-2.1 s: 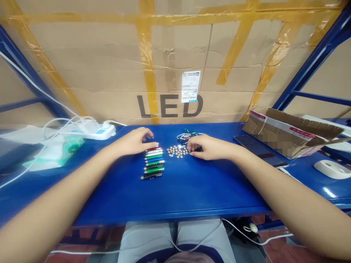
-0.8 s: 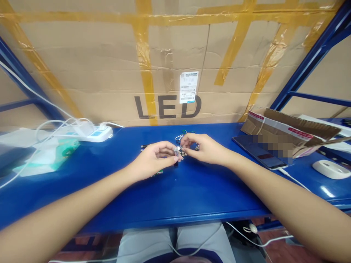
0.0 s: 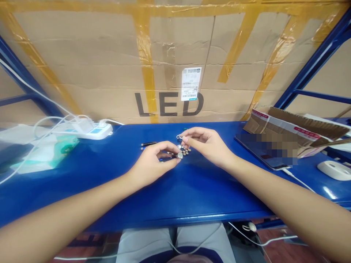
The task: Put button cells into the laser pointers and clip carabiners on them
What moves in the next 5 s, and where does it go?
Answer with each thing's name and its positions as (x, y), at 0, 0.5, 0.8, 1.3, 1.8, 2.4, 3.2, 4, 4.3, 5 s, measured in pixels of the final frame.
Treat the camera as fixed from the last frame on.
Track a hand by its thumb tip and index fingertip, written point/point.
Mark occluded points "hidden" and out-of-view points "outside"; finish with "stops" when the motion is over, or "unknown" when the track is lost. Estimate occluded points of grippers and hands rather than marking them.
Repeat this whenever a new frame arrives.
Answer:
silver button cell: (184, 139) (180, 149) (179, 151) hidden hidden hidden hidden hidden hidden hidden
silver button cell: hidden hidden hidden hidden hidden hidden hidden (189, 147) (185, 142) (179, 152)
right hand: (183, 140)/(181, 137) (181, 151)/(178, 148) (181, 152)/(179, 153) (181, 146)/(181, 144) (181, 158)/(180, 151) (185, 152)/(183, 149) (188, 143)/(195, 150) (192, 147)/(190, 148) (188, 143)/(184, 142) (182, 155)/(177, 154)

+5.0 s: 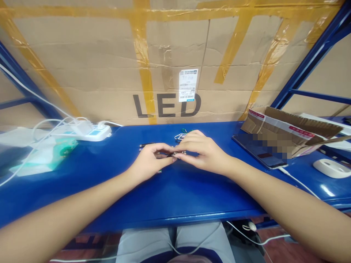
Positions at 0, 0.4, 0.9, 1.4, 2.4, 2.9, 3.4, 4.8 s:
silver button cell: hidden hidden hidden hidden hidden (186, 147) (179, 140) (176, 152)
right hand: (178, 155)/(173, 154) (178, 159)/(174, 151) (189, 148)/(185, 147) (193, 151)/(190, 149) (188, 148)/(183, 146) (188, 148)/(187, 148) (181, 141)/(178, 138) (177, 158)/(171, 147)

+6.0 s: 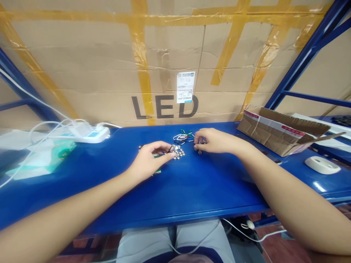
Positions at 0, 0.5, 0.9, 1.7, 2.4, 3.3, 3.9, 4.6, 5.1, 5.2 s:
black laser pointer: (163, 152) (163, 152) (163, 151) (166, 154) (165, 158) (168, 158) (136, 131) hidden hidden hidden
laser pointer end cap: hidden (194, 146) (185, 140) (179, 148) (177, 152) (177, 152) hidden hidden hidden hidden
left hand: (177, 154)/(173, 150) (178, 154)/(174, 149) (178, 153)/(174, 150) (180, 153)/(180, 152) (178, 157)/(179, 158) (175, 157)/(177, 157) (141, 132)/(142, 129) (147, 137)/(144, 139) (148, 145)/(148, 147) (148, 145)/(148, 147)
right hand: (196, 147)/(198, 147) (194, 148)/(197, 147) (183, 141)/(188, 142) (180, 148)/(182, 152) (176, 153)/(184, 157) (172, 145)/(188, 158) (190, 136)/(191, 138) (188, 146)/(183, 145) (190, 154)/(183, 153) (191, 156)/(185, 155)

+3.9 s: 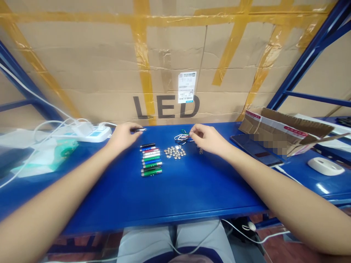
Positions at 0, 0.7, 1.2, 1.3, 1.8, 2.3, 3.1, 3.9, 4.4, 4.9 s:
black laser pointer: (138, 130) hidden hidden hidden hidden hidden (140, 137) stops
black laser pointer: (148, 145) (148, 145) (148, 145) (148, 145) (148, 144) (157, 139) (167, 153) (166, 153) (164, 151) (164, 151)
silver button cell: hidden hidden hidden hidden (185, 153) (180, 140) (181, 137) (176, 153) hidden hidden
left hand: (143, 132)/(144, 129) (148, 136)/(145, 139) (150, 145)/(149, 147) (149, 145)/(149, 147) (149, 146)/(149, 145) (160, 135)/(162, 136) (179, 160)/(177, 153) (180, 159)/(177, 154) (177, 156)/(173, 151) (177, 155)/(173, 150)
right hand: (191, 136)/(192, 138) (190, 146)/(184, 145) (191, 154)/(184, 153) (192, 156)/(186, 155) (187, 155)/(186, 156) (181, 142)/(180, 141) (181, 138)/(179, 135) (177, 158)/(173, 152) (188, 152)/(183, 150) (190, 151)/(188, 153)

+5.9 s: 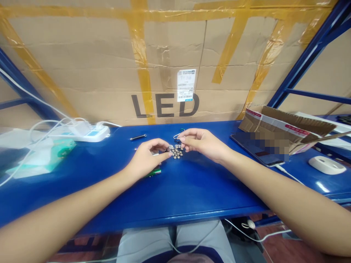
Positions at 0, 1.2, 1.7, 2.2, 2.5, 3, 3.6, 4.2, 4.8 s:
silver button cell: (182, 139) (177, 145) hidden hidden hidden hidden hidden hidden hidden
silver button cell: hidden hidden (178, 153) (178, 144) (175, 148) (174, 151) hidden hidden hidden
silver button cell: hidden hidden hidden hidden hidden hidden hidden (182, 155) (177, 145)
right hand: (179, 140)/(178, 140) (177, 146)/(173, 141) (179, 154)/(179, 153) (178, 144)/(179, 146) (176, 148)/(178, 150) (174, 152)/(177, 151) (184, 155)/(181, 154) (183, 155)/(181, 156) (179, 148)/(177, 146)

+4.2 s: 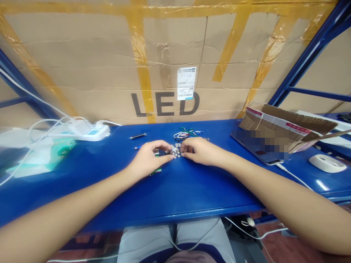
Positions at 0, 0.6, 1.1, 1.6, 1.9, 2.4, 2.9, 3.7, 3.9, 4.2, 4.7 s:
silver button cell: (182, 153) (177, 144) (177, 143) (174, 150) hidden hidden hidden hidden hidden hidden hidden
laser pointer end cap: hidden hidden hidden hidden hidden hidden (193, 144) (184, 138) (180, 140) (177, 149) (180, 152)
left hand: (176, 156)/(173, 151) (175, 156)/(173, 151) (175, 156)/(173, 151) (177, 158)/(176, 153) (177, 158)/(175, 153) (176, 157)/(174, 152) (177, 157)/(174, 152) (176, 157)/(174, 152) (177, 157)/(174, 152) (179, 158)/(175, 154) (180, 158)/(179, 158)
right hand: (184, 154)/(181, 155) (179, 146)/(177, 144) (178, 145)/(176, 143) (175, 151)/(171, 150) (185, 134)/(185, 138) (192, 140)/(191, 139) (195, 145)/(196, 146) (183, 139)/(185, 138) (182, 143)/(180, 140) (180, 151)/(177, 150) (182, 150)/(183, 150)

